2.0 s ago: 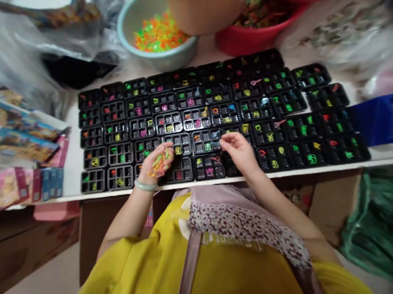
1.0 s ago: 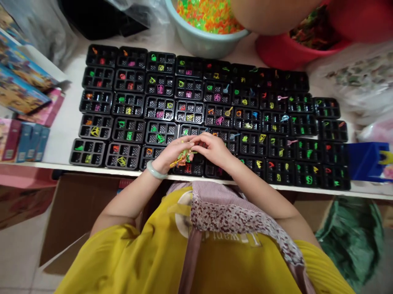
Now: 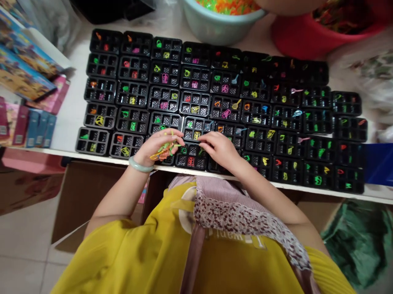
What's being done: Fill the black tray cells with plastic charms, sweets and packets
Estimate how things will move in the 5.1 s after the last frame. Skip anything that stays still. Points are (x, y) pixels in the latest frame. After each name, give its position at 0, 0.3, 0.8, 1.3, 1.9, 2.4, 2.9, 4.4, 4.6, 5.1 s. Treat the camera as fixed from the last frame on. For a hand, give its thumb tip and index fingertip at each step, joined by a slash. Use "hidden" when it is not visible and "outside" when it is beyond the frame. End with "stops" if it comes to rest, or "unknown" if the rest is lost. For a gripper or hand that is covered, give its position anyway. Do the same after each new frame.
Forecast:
handful of colourful plastic charms: (163, 151) (155, 152) (129, 155) (152, 135) (152, 123) (141, 121) (140, 121) (171, 109) (175, 107) (173, 97)
lime spoon-shaped charm: hidden (165, 134) (171, 147) stops
pale pink plastic charm: hidden hidden hidden hidden hidden hidden hidden hidden (180, 93) (204, 71)
left hand: (180, 137)/(183, 135) (172, 141)/(176, 143) (137, 139)/(142, 136) (151, 119)/(153, 117) (150, 105)/(150, 109) (141, 104)/(141, 108) (140, 103)/(141, 108) (175, 93)/(175, 96) (177, 92)/(178, 95) (173, 81)/(178, 82)
right hand: (199, 143)/(194, 141) (168, 134)/(162, 133) (174, 140)/(172, 142) (148, 148)/(141, 143) (169, 109)/(168, 106) (173, 113)/(170, 114) (175, 122)/(172, 119) (171, 105)/(169, 107) (179, 91)/(177, 94) (205, 69)/(203, 65)

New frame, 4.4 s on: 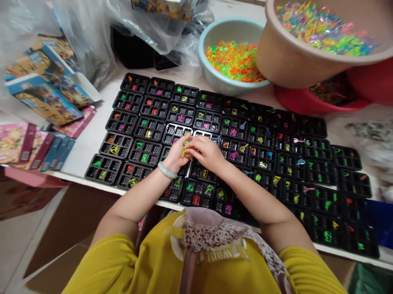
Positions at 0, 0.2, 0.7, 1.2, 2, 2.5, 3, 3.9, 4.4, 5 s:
handful of colourful plastic charms: (185, 149) (189, 147) (189, 138) (192, 130) (185, 124) (179, 127) (180, 120) (176, 115) (168, 110) (151, 105)
pale pink plastic charm: hidden (197, 140) (218, 117) stops
left hand: (191, 134)/(192, 140) (193, 134)/(194, 138) (191, 124)/(195, 128) (194, 116)/(197, 121) (185, 111)/(188, 114) (181, 109)/(181, 117) (181, 110)/(183, 112) (179, 107)/(176, 108) (172, 104)/(168, 105) (155, 93)/(152, 95)
right hand: (188, 149)/(184, 149) (196, 138)/(194, 139) (219, 115)/(217, 112) (195, 134)/(191, 135) (192, 116)/(189, 111) (178, 129)/(176, 128) (182, 107)/(186, 111) (187, 104)/(186, 104) (194, 88)/(190, 88) (171, 79)/(169, 80)

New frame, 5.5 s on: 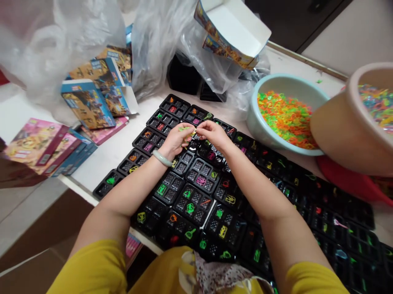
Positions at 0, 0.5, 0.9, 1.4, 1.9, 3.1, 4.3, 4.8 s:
handful of colourful plastic charms: (187, 136) (182, 141) (180, 141) (173, 156) (168, 178) (138, 217) (104, 219) (123, 200)
yellow-green plastic charm: (195, 131) (200, 136) stops
translucent green charm: hidden hidden hidden (190, 148) (179, 167) (188, 160) stops
left hand: (196, 127)/(190, 126) (193, 133)/(188, 131) (188, 131)/(183, 133) (181, 142)/(179, 147) (181, 176)/(175, 175) (146, 205)/(151, 199) (109, 202)/(117, 197) (126, 183)/(137, 176)
right hand: (192, 129)/(197, 128) (204, 134)/(200, 132) (197, 131)/(192, 132) (192, 150)/(193, 150) (177, 168)/(179, 168) (163, 203)/(163, 204) (124, 194)/(118, 190) (143, 177)/(147, 173)

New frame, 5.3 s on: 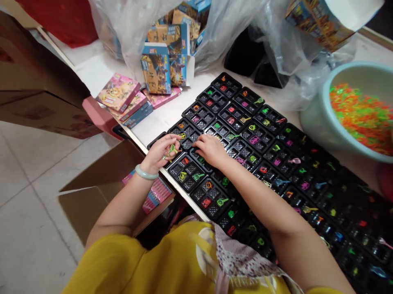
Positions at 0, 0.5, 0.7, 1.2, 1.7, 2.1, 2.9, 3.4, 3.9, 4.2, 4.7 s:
handful of colourful plastic charms: (171, 151) (175, 149) (179, 143) (196, 138) (195, 132) (196, 123) (208, 111) (215, 110) (215, 112) hidden hidden
left hand: (177, 140)/(180, 138) (181, 138)/(182, 137) (182, 133)/(183, 132) (199, 126)/(202, 126) (204, 120)/(202, 120) (206, 113)/(200, 114) (218, 100)/(213, 99) (226, 96)/(218, 99) (230, 97)/(224, 100) (317, 123)/(298, 133) unknown
right hand: (196, 150)/(192, 146) (197, 133)/(194, 132) (194, 135)/(192, 133) (198, 138)/(196, 139) (218, 108)/(219, 112) (208, 112)/(207, 112) (215, 99)/(214, 100) (245, 79)/(240, 82) (247, 113)/(242, 113) (292, 163)/(270, 158) (328, 250)/(306, 235)

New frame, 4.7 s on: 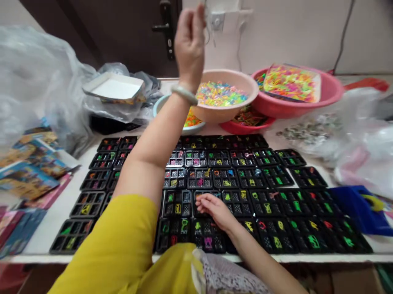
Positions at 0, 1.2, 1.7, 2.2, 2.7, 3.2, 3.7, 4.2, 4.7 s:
bunch of shiny foil sweet packets: hidden (247, 103) (247, 103) (246, 104) (246, 102) (255, 100) (274, 144) (264, 159) (263, 171)
green foil packet: hidden hidden hidden hidden hidden hidden (275, 157) (295, 189) (306, 194)
left hand: (191, 14)/(199, 31) (251, 123)/(251, 113) (247, 125)/(249, 114) (244, 125)/(245, 111) (243, 119)/(246, 115) (255, 113)/(257, 112) (277, 146)/(269, 140) (264, 162)/(262, 155) (259, 173)/(258, 166)
right hand: (200, 198)/(197, 199) (244, 205)/(236, 205) (265, 200)/(253, 201) (266, 202)/(254, 203) (263, 205)/(252, 205) (262, 203)/(252, 203) (283, 155)/(280, 150) (300, 183)/(297, 181) (316, 193)/(316, 191)

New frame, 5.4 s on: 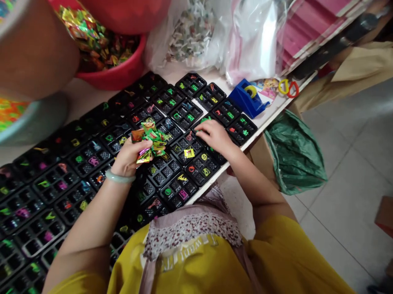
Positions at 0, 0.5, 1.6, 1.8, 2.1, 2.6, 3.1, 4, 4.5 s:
bunch of shiny foil sweet packets: (152, 140) (151, 144) (180, 161) (183, 157) (187, 154) (201, 145) (202, 137) (186, 125) (178, 127)
yellow foil packet: (189, 153) (189, 153) hidden hidden (204, 158) stops
green and orange foil packet: hidden hidden (191, 157) (205, 147) (223, 139) stops
yellow and red foil packet: hidden hidden hidden hidden hidden (205, 145) (238, 126) (236, 130) (236, 130)
left hand: (154, 143)/(153, 134) (155, 145)/(156, 133) (184, 157)/(183, 146) (187, 156)/(185, 146) (190, 152)/(187, 144) (202, 142)/(197, 136) (205, 135)/(199, 128) (191, 123)/(188, 116) (184, 125)/(181, 118)
right hand: (196, 134)/(193, 132) (187, 152)/(185, 150) (192, 154)/(194, 153) (211, 144)/(212, 145) (229, 136)/(228, 137) (208, 143)/(210, 145) (243, 118)/(241, 117) (231, 100)/(231, 102) (239, 102)/(234, 98)

